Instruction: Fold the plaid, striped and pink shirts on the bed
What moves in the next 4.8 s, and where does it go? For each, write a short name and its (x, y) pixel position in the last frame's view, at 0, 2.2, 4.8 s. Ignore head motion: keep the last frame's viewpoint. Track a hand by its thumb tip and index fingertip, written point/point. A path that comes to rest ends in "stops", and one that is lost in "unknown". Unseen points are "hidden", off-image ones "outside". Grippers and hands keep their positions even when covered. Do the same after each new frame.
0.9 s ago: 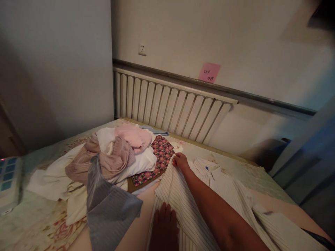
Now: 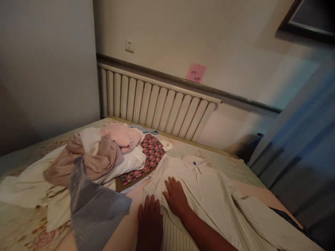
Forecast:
white striped shirt: (202, 213) (197, 225) (215, 247)
left hand: (155, 213)/(158, 202) (145, 187)/(144, 189) outside/(192, 231)
right hand: (165, 192)/(165, 182) (217, 249)/(212, 239) unknown

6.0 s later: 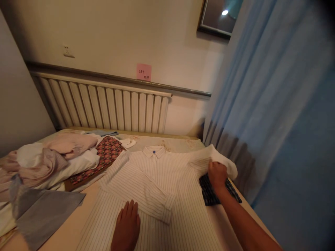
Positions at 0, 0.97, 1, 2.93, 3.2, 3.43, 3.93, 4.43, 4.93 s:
right hand: (208, 166)/(209, 169) (199, 177)/(196, 175) (199, 177)/(196, 175) (190, 157)/(190, 156) (192, 158)/(191, 155) (198, 160)/(196, 158) (200, 178)/(201, 178) (199, 178)/(197, 178) (203, 185)/(198, 181)

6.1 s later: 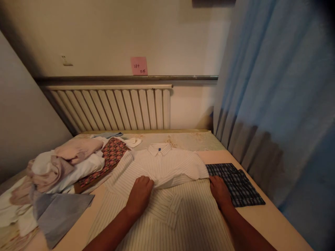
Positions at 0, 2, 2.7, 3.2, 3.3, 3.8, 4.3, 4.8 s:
white striped shirt: (161, 201) (161, 200) (160, 201) (159, 203) (158, 206) (155, 209) (155, 208) (155, 211)
left hand: (151, 187)/(152, 189) (133, 195)/(127, 191) (151, 205)/(151, 193) (140, 222)/(140, 209) (138, 223)/(139, 212) (134, 228)/(137, 228) (133, 229)/(136, 229) (133, 236)/(137, 231)
right hand: (213, 183)/(208, 179) (214, 182)/(208, 176) (213, 182)/(208, 177) (212, 182)/(207, 176) (205, 186)/(201, 180) (173, 229)/(171, 232) (170, 229)/(167, 234) (185, 250)/(182, 250)

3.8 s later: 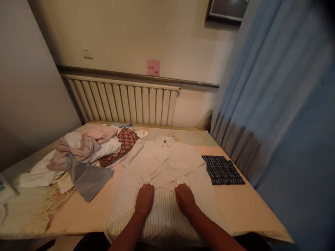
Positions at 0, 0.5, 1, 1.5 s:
left hand: (150, 191)/(152, 192) (150, 192)/(152, 192) (150, 195)/(152, 193) (133, 220)/(135, 207)
right hand: (179, 193)/(178, 195) (177, 193)/(175, 196) (189, 204)/(186, 205) (191, 208)/(187, 205)

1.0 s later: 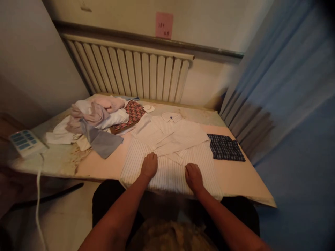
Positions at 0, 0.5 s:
left hand: (155, 160)/(156, 159) (140, 176)/(141, 167)

